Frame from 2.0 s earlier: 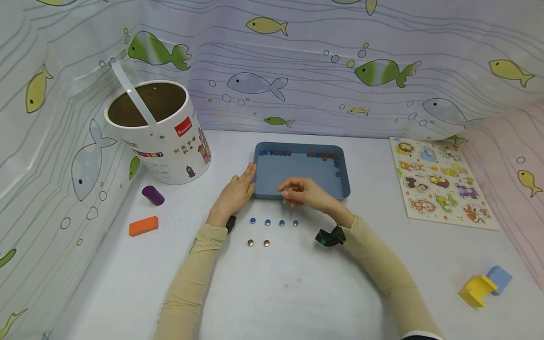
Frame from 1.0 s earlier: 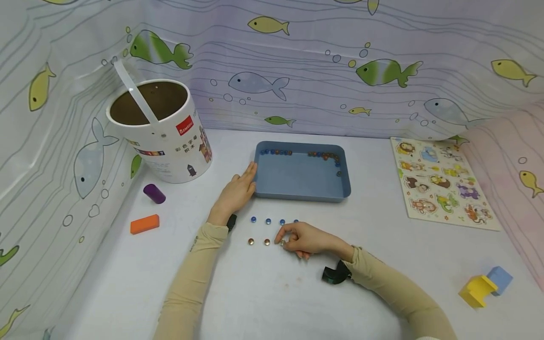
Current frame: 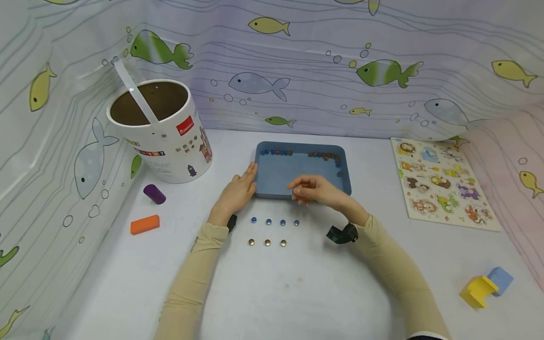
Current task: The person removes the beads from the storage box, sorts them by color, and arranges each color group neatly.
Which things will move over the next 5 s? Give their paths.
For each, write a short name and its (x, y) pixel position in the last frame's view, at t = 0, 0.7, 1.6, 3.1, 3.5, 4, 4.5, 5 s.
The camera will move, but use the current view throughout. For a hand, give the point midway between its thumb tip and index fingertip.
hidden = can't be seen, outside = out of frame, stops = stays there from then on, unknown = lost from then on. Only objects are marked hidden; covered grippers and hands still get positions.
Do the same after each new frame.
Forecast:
amber glass bead: (291, 153) (291, 153) (291, 153) (294, 154) (302, 172) (305, 200) (304, 236) (298, 243)
right hand: (287, 191) (289, 141) (287, 149) (290, 152) (294, 169) (296, 199) (298, 237) (291, 246)

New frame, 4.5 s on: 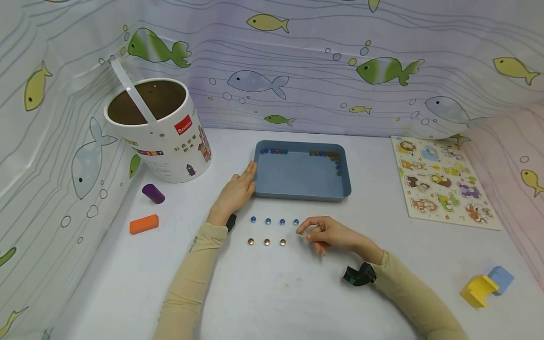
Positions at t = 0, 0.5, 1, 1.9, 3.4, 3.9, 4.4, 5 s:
amber glass bead: (303, 235) (297, 243) (297, 247) stops
blue glass bead: (286, 152) (286, 152) (286, 152) (286, 152) (286, 155) (296, 153) (306, 158) (312, 192)
right hand: (297, 237) (290, 246) (303, 220) (287, 140) (282, 155) (290, 145) (299, 154) (306, 193)

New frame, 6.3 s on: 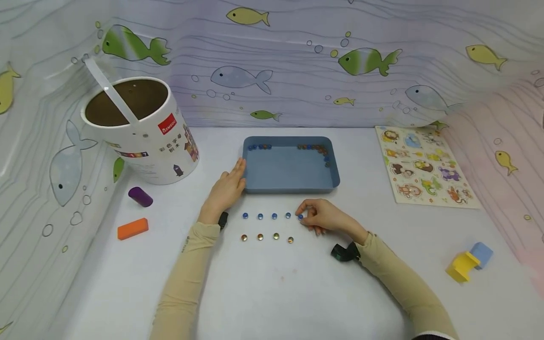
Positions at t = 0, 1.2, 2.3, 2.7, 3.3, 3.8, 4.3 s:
amber glass bead: hidden hidden hidden (300, 147) (302, 150) (305, 176) (311, 226)
right hand: (294, 220) (300, 157) (299, 141) (294, 148) (296, 144) (298, 173) (305, 228)

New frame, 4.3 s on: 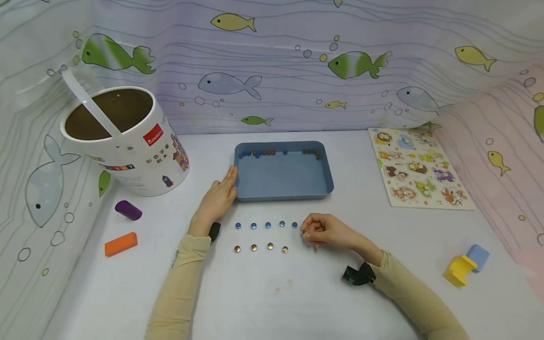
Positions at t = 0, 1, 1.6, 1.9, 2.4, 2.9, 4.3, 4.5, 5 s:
amber glass bead: (305, 233) (297, 244) stops
blue glass bead: (285, 152) (285, 152) (285, 152) (285, 152) (285, 152) (286, 158) (304, 173) (306, 188) (308, 222)
right hand: (299, 236) (290, 246) (294, 174) (287, 141) (278, 147) (281, 158) (297, 172) (299, 189) (301, 224)

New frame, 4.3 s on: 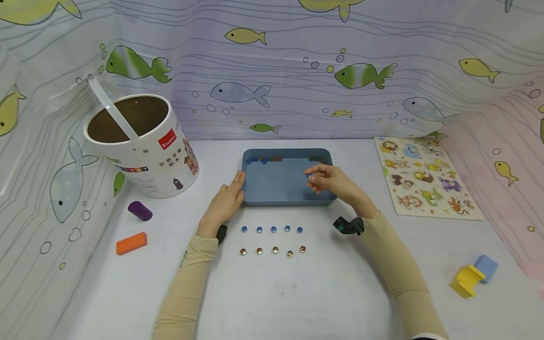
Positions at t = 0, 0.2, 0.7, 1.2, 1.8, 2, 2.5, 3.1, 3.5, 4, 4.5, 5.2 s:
blue glass bead: (310, 178) (312, 193) (314, 226) stops
amber glass bead: hidden hidden hidden hidden hidden hidden hidden hidden (295, 162) (287, 162) (303, 188) (316, 246)
right hand: (303, 177) (304, 193) (306, 229) (305, 231) (306, 180) (302, 168) (298, 151) (292, 153) (289, 162) (281, 163) (295, 189) (308, 251)

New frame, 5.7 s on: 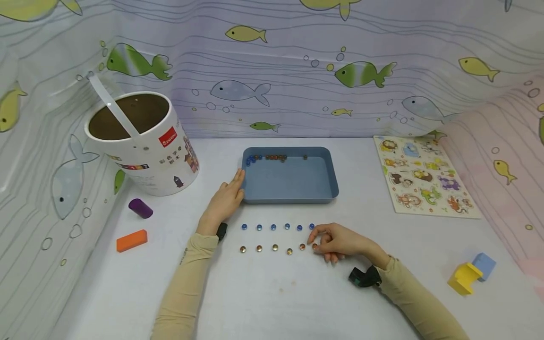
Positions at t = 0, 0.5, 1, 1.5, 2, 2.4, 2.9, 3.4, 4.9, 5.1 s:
amber glass bead: hidden hidden hidden hidden (292, 163) (295, 162) (314, 182) (326, 231) (327, 247) (327, 247)
right hand: (307, 247) (309, 172) (296, 148) (283, 149) (286, 163) (288, 161) (307, 181) (320, 234) (295, 160) (286, 153)

